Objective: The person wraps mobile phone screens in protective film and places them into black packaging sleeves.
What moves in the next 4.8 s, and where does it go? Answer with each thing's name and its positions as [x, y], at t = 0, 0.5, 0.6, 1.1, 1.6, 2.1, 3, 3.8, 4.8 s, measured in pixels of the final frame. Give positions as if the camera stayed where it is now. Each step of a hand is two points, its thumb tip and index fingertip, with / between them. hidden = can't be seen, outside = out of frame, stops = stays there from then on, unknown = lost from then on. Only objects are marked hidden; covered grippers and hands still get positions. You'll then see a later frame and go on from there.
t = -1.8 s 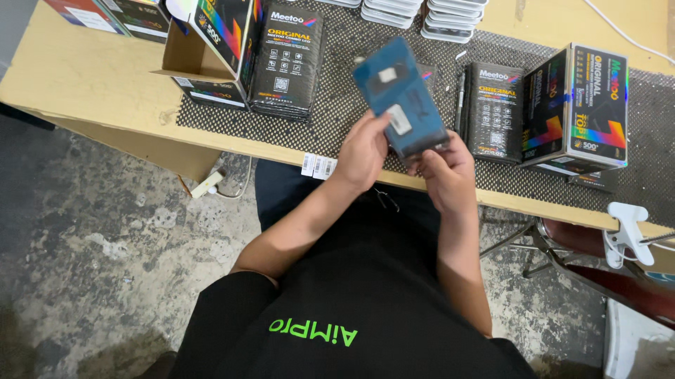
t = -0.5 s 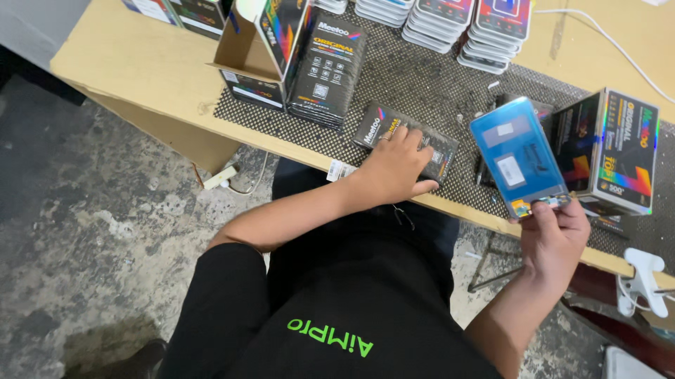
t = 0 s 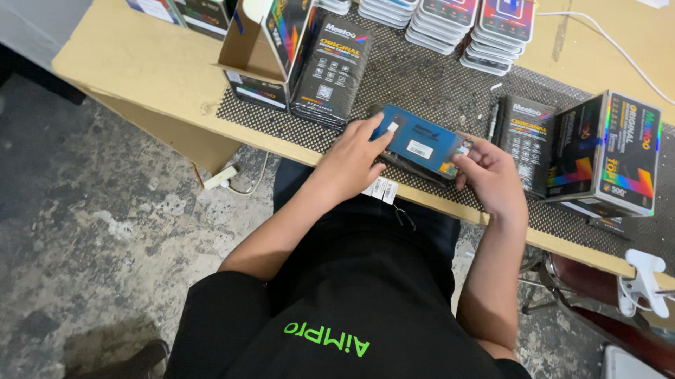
pen: [491, 126] [491, 126] [491, 126] [496, 126] [546, 128] [505, 124] [489, 139] stops
left hand: [382, 173]/[389, 140] [377, 167]/[381, 143] [385, 177]/[381, 147] [425, 220]/[432, 177] [441, 232]/[454, 181] [432, 240]/[439, 189] [410, 210]/[405, 156] stops
right hand: [459, 165]/[460, 145] [492, 169]/[499, 153] [477, 175]/[488, 156] [472, 162]/[486, 143] [485, 148]/[490, 134] [457, 129]/[458, 134] [424, 156]/[434, 150] stops

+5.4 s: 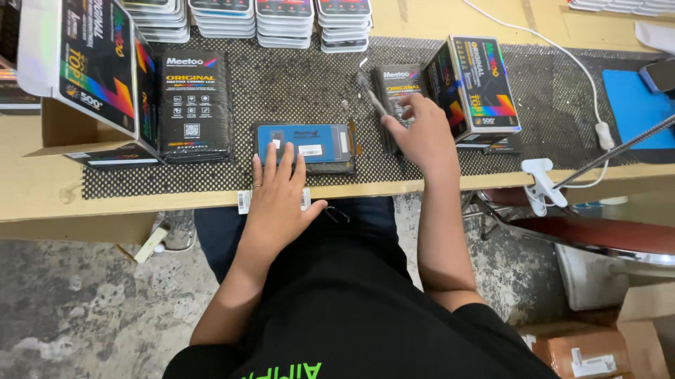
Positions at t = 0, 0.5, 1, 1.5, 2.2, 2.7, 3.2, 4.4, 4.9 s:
phone screen with blue back and black front: [304, 143] [304, 144] [303, 143] [301, 144] [303, 146] [309, 148] [301, 147] [465, 130] [460, 136]
black Meetoo packaging sleeve: [305, 154] [305, 154] [305, 154] [305, 154] [305, 154] [305, 154] [305, 154] [296, 148] [330, 134]
pen: [378, 105] [348, 105] [368, 113] stops
left hand: [327, 211]/[302, 165] [328, 212]/[304, 164] [323, 204]/[294, 163] [315, 197]/[278, 153] [314, 175]/[289, 138] [319, 172]/[302, 141] [323, 174]/[300, 135] [365, 185]/[343, 135] [339, 192]/[343, 183]
right hand: [386, 126]/[400, 114] [360, 124]/[348, 120] [368, 141]/[361, 134] [347, 161]/[341, 140] [314, 177]/[324, 140] [316, 176]/[325, 143] [323, 176]/[326, 144] [425, 154]/[441, 132] [423, 159]/[438, 140]

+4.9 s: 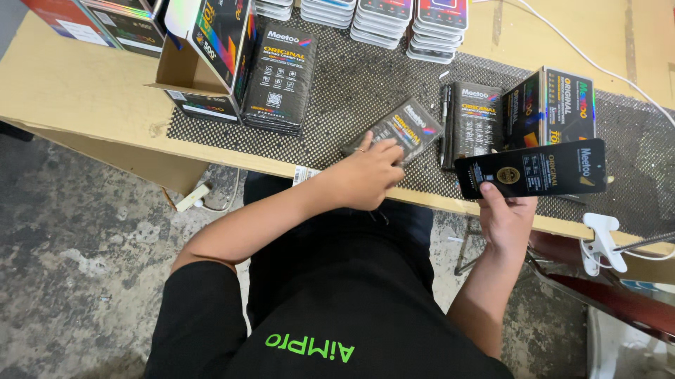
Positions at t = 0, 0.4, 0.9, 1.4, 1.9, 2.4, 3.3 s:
phone screen with blue back and black front: [530, 169] [525, 169] [514, 170] [507, 169] [483, 170] [458, 157] [416, 153]
black Meetoo packaging sleeve: [394, 137] [362, 149] [356, 151] [369, 156] [382, 162] [390, 157] [373, 215]
left hand: [388, 195]/[394, 186] [360, 185]/[379, 156] [373, 196]/[393, 123] [386, 199]/[413, 137] [417, 203]/[425, 127] [426, 200]/[426, 117] [356, 210]/[444, 201]
right hand: [484, 183]/[505, 168] [478, 179]/[494, 174] [464, 185]/[482, 174] [451, 193]/[473, 170] [447, 176]/[446, 159] [454, 177]/[455, 135] [455, 141]/[513, 83]

